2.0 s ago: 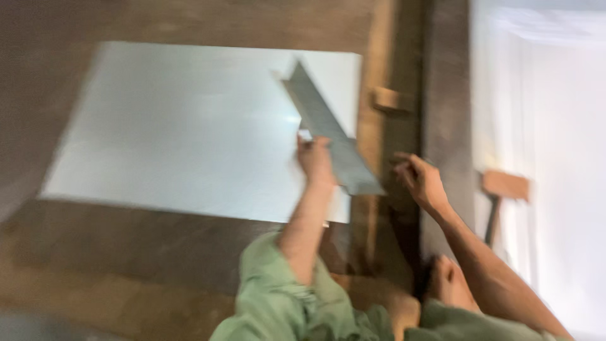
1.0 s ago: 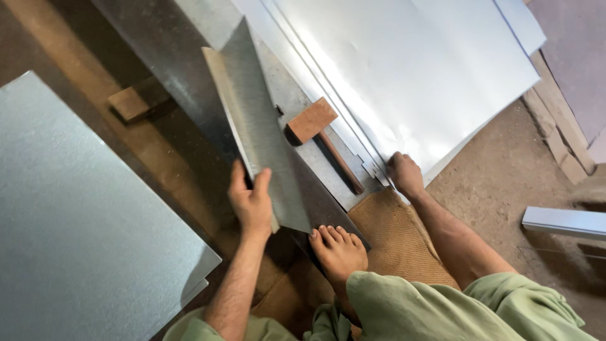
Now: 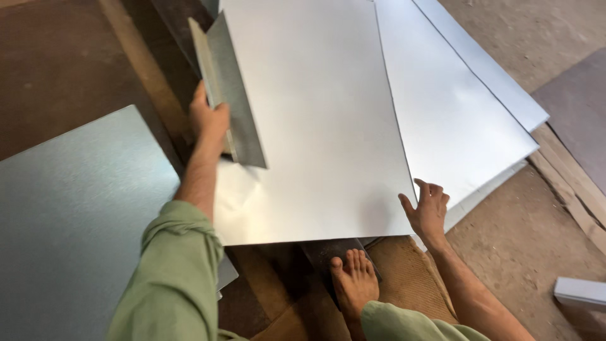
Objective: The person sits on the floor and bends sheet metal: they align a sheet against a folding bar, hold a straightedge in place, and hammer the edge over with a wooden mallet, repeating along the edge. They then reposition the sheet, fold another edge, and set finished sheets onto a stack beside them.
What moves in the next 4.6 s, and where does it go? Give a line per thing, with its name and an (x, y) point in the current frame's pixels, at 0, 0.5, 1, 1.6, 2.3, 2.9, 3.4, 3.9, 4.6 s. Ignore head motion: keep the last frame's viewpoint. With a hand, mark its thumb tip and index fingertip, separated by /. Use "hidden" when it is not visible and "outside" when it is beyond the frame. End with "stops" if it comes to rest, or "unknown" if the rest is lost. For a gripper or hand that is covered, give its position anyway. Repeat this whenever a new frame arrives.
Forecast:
angled metal straightedge: (230, 93) (80, 215) (180, 192) (303, 175) (309, 189) (309, 193) (307, 193) (308, 196) (309, 190)
wooden mallet: (336, 168) (336, 168) (336, 168) (336, 168) (345, 176) (397, 255) (391, 261) (355, 196) (332, 134)
large galvanized metal sheet: (308, 114) (194, 168) (187, 172) (176, 192) (205, 189) stops
left hand: (222, 108)/(206, 82) (77, 236)/(46, 217) (177, 200)/(153, 184) (306, 173)/(295, 175) (304, 196)/(313, 198) (304, 197)/(315, 198) (301, 199)/(315, 197) (301, 199)/(313, 199) (303, 195)/(314, 196)
right hand: (399, 198)/(416, 182) (349, 197)/(344, 179) (339, 203)/(330, 184) (337, 211)/(329, 195) (361, 219)/(368, 209) (422, 303)/(428, 318) (415, 306)/(423, 324) (378, 240)/(383, 259) (334, 154)/(336, 169)

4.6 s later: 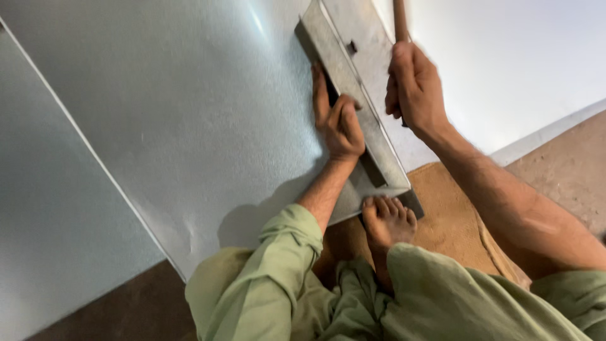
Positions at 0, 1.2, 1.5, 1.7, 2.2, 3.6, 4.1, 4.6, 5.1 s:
angled metal straightedge: (350, 99) (351, 96) (351, 98) (352, 100) (354, 99) outside outside outside outside
wooden mallet: (400, 14) (395, 78) (432, 91) (416, 121) (427, 169) (400, 75) (411, 71) (529, 99) (328, 88)
left hand: (343, 106)/(355, 107) (342, 110)/(356, 106) (343, 108)/(355, 95) (344, 106)/(354, 88) (343, 107)/(356, 89) outside outside outside outside
right hand: (395, 48)/(391, 71) (419, 139)/(420, 156) (433, 158)/(431, 178) (434, 176)/(436, 191) (446, 215)/(449, 222) (387, 156)/(409, 154) (398, 146)/(425, 150) (492, 171)/(496, 167) (404, 115)/(376, 93)

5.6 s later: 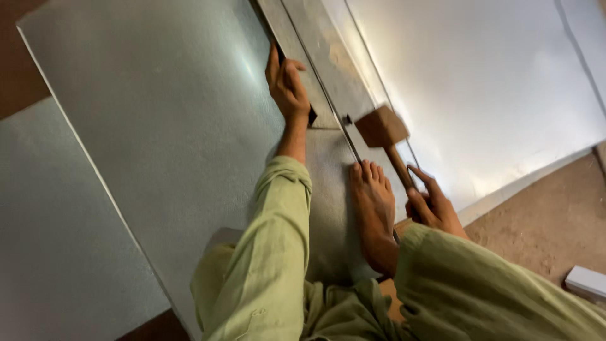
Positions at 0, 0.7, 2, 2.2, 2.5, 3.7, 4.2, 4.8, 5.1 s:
angled metal straightedge: (297, 59) (299, 69) (294, 60) (295, 61) (296, 63) (303, 77) (298, 68) (285, 59) outside
wooden mallet: (388, 142) (348, 71) (333, 34) (350, 46) (331, 32) (401, 123) (378, 76) (294, 18) (341, 18)
left hand: (288, 66)/(303, 70) (283, 76)/(275, 56) (279, 76)/(276, 55) (280, 76)/(277, 53) (280, 77)/(276, 55) (285, 78)/(278, 59) (283, 76)/(276, 53) (282, 70)/(255, 36) outside
right hand: (410, 193)/(410, 170) (365, 121)/(362, 100) (353, 85)/(352, 64) (362, 92)/(365, 66) (357, 89)/(355, 67) (406, 167)/(411, 146) (389, 132)/(388, 106) (333, 53)/(320, 49) (358, 62)/(354, 46)

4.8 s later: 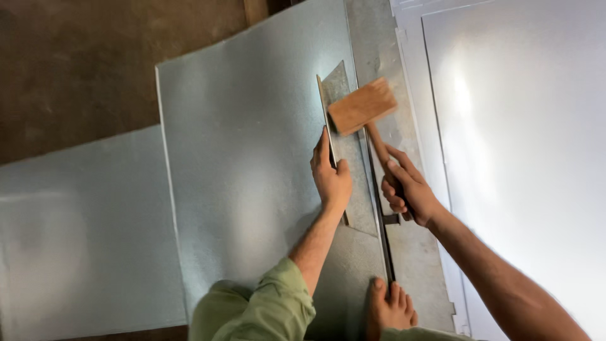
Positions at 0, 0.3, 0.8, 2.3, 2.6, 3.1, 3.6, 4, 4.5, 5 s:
angled metal straightedge: (348, 150) (342, 82) (342, 85) (344, 74) (345, 80) (346, 86) (326, 76) (304, 172) (294, 244) (245, 274)
wooden mallet: (367, 119) (414, 128) (406, 52) (404, 40) (414, 66) (425, 95) (366, 185) (503, 271) outside outside
left hand: (343, 157)/(326, 125) (336, 83)/(322, 49) (328, 87)/(324, 64) (326, 85)/(326, 65) (326, 85)/(326, 63) (328, 84)/(328, 64) (305, 75)/(307, 60) (296, 184)/(284, 159) (287, 265)/(273, 232) (231, 294)/(219, 249)
right hand: (395, 164)/(386, 149) (421, 176)/(424, 155) (394, 100)/(397, 82) (395, 97)/(399, 75) (396, 120)/(401, 96) (402, 148)/(408, 121) (399, 229)/(389, 215) (450, 308)/(460, 300) (423, 305)/(423, 288) outside

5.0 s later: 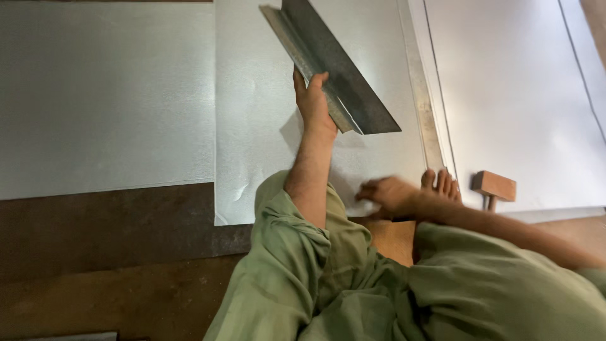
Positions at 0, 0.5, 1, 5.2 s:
angled metal straightedge: (331, 68) (292, 74) (315, 91) (409, 119)
wooden mallet: (493, 190) (493, 190) (493, 190) (442, 157)
large galvanized metal sheet: (317, 85) (344, 55) (354, 66) (271, 80)
left hand: (325, 75)/(302, 58) (287, 82)/(265, 68) (316, 102)/(300, 92) (410, 94)/(400, 94)
right hand: (374, 215)/(366, 199) (413, 134)/(395, 128) (411, 144)/(435, 130) (453, 187)/(452, 197)

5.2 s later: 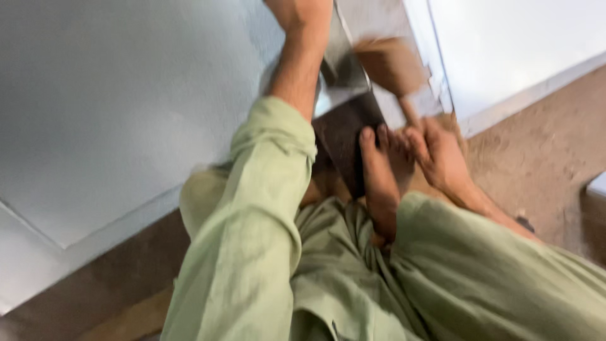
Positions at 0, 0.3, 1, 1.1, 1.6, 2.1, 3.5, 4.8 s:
angled metal straightedge: (336, 24) (333, 15) outside outside outside outside outside outside
wooden mallet: (398, 81) (409, 81) outside outside outside outside outside outside
right hand: (415, 131)/(420, 136) (419, 137)/(420, 147) outside outside outside/(396, 28) (415, 33)/(414, 63) outside outside

